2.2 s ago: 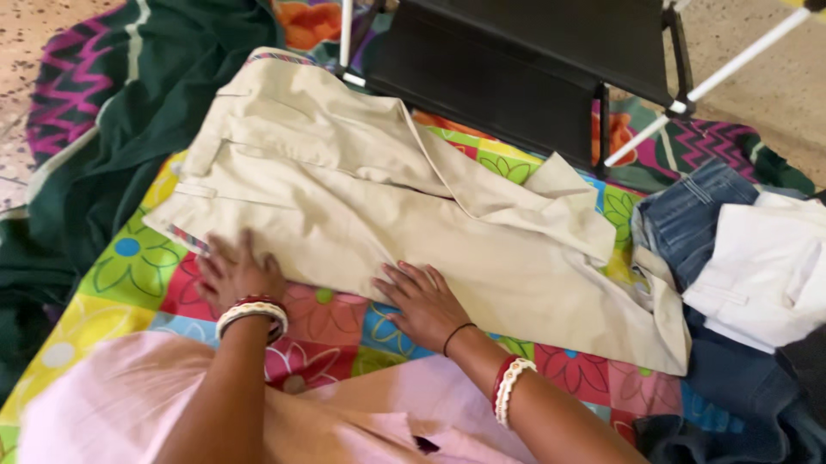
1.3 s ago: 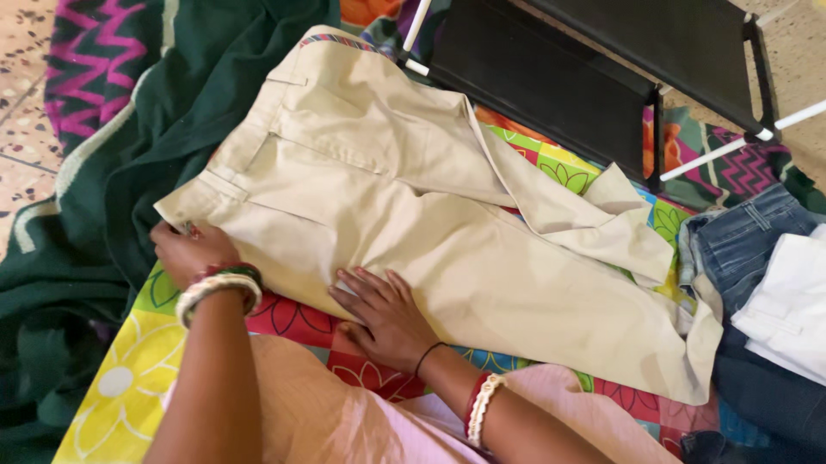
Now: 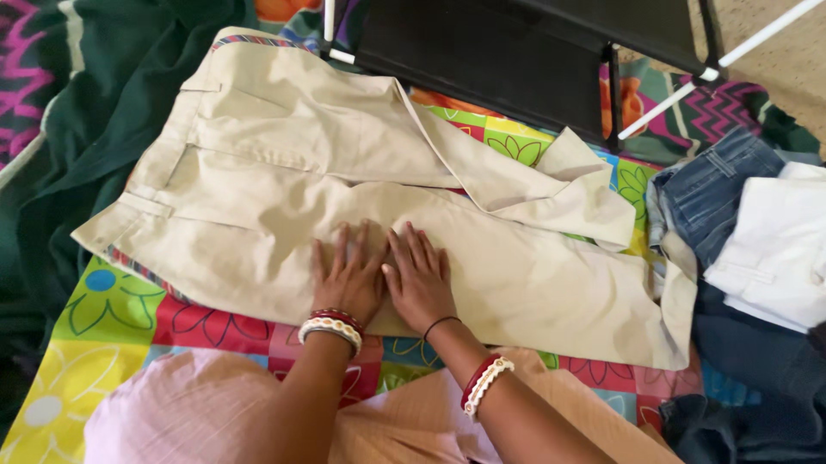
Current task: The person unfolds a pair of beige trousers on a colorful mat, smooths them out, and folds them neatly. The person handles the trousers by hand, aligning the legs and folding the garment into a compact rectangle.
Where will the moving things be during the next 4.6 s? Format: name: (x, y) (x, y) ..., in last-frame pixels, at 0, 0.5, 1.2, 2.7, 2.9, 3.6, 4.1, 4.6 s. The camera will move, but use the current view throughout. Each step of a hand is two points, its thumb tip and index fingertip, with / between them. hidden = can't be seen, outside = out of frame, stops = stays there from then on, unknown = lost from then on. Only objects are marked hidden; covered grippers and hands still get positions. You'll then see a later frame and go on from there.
left hand: (384, 272)/(387, 235) (388, 248)/(384, 211) (387, 230)/(380, 192) (380, 228)/(378, 191) (381, 228)/(379, 191) (382, 228)/(380, 191) (381, 229)/(379, 194) (395, 245)/(397, 215)
right hand: (389, 270)/(395, 232) (459, 260)/(458, 228) (468, 260)/(467, 227) (508, 241)/(525, 217) (489, 244)/(518, 216) (486, 244)/(506, 217) (457, 247)/(467, 216) (457, 246)/(466, 216)

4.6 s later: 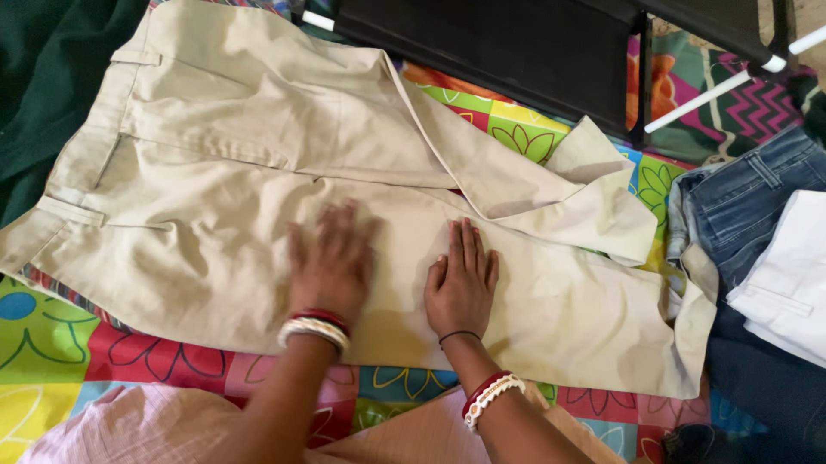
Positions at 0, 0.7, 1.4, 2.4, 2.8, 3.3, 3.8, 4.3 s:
left hand: (369, 255)/(372, 218) (362, 245)/(357, 206) (367, 242)/(354, 201) (333, 246)/(335, 200) (327, 248)/(333, 201) stops
right hand: (442, 258)/(455, 222) (442, 256)/(454, 220) (444, 257)/(455, 220) (427, 255)/(442, 217) (379, 263)/(399, 222) (350, 273)/(369, 227) (433, 256)/(460, 220) (446, 259)/(458, 220)

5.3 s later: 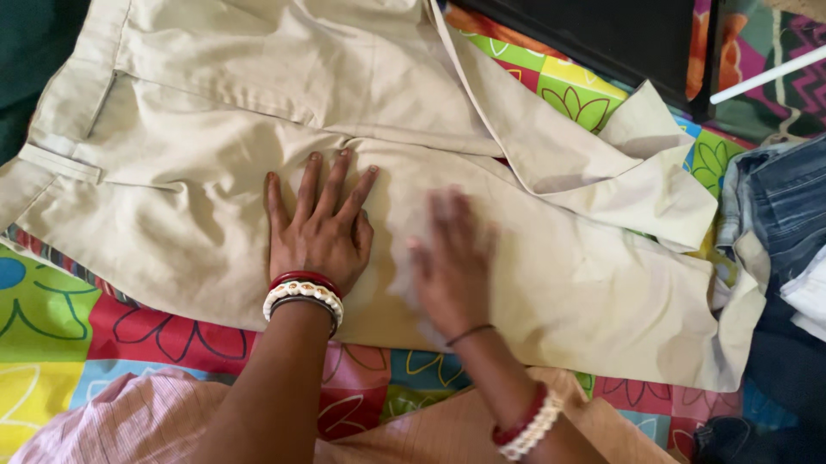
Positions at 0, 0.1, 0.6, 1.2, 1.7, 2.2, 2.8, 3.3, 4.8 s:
left hand: (359, 219)/(371, 163) (358, 220)/(371, 164) (356, 219)/(368, 163) (353, 220)/(367, 164) (356, 220)/(368, 166) (356, 219)/(367, 165) (350, 216)/(363, 164) (419, 277)/(429, 232) (197, 177)/(141, 123)
right hand: (415, 245)/(435, 198) (389, 243)/(395, 196) (495, 227)/(528, 188) (485, 203)/(504, 165) (388, 242)/(390, 193) (424, 238)/(446, 194) (471, 255)/(486, 213) (468, 257)/(480, 216) (197, 141)/(172, 84)

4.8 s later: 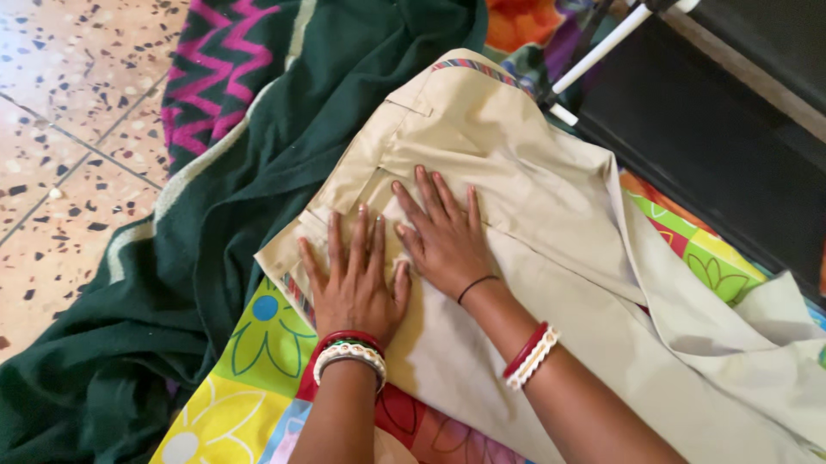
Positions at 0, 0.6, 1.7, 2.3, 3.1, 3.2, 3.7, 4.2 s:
left hand: (403, 266)/(377, 215) (385, 255)/(380, 212) (386, 255)/(366, 206) (386, 254)/(380, 212) (381, 256)/(379, 212) (381, 256)/(380, 214) (432, 283)/(421, 237) (495, 331)/(505, 287)
right hand: (402, 232)/(400, 186) (400, 265)/(409, 219) (393, 223)/(384, 179) (402, 288)/(407, 242) (401, 323)/(412, 272) (434, 336)/(443, 287) (503, 369)/(528, 325) (610, 384)/(635, 348)

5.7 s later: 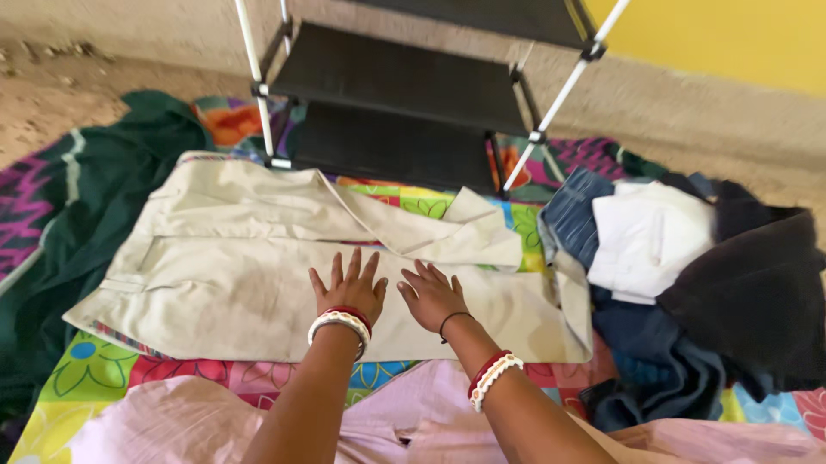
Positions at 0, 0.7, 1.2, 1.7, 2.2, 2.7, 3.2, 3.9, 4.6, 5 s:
beige trousers: (323, 258) (323, 258) (323, 258) (323, 258) (323, 258) (290, 247) (292, 241) (297, 234) (310, 231) (307, 232)
left hand: (384, 284)/(375, 255) (484, 277)/(472, 246) (429, 304)/(411, 277) (429, 295)/(420, 269) (427, 290)/(425, 264) (434, 294)/(433, 266) (441, 298)/(441, 269) (442, 296)/(442, 268) (432, 298)/(426, 267) (423, 299)/(421, 270)
right hand: (401, 287)/(404, 272) (493, 294)/(485, 279) (491, 305)/(487, 294) (462, 308)/(461, 284) (490, 291)/(488, 264) (535, 296)/(542, 274) (515, 293)/(520, 272) (572, 257)/(575, 249) (553, 286)/(571, 271) (438, 304)/(441, 273)

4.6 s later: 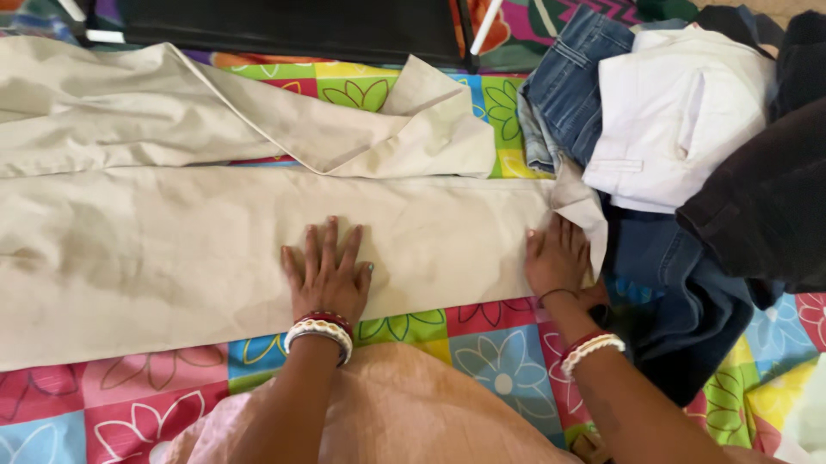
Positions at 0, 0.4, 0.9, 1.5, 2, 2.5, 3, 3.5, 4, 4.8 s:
left hand: (368, 269)/(357, 228) (356, 273)/(350, 232) (289, 271)/(270, 236) (209, 245)/(177, 208) (330, 261)/(319, 224) (292, 251)/(264, 213) (305, 260)/(297, 223) (298, 254)/(294, 217) stops
right hand: (530, 233)/(555, 210) (377, 275)/(380, 233) (425, 264)/(436, 223) (365, 261)/(365, 219) (367, 260)/(367, 220) (368, 259)/(367, 220) (310, 259)/(309, 220) (392, 232)/(401, 197) (444, 223)/(455, 193) (456, 232)/(468, 202)

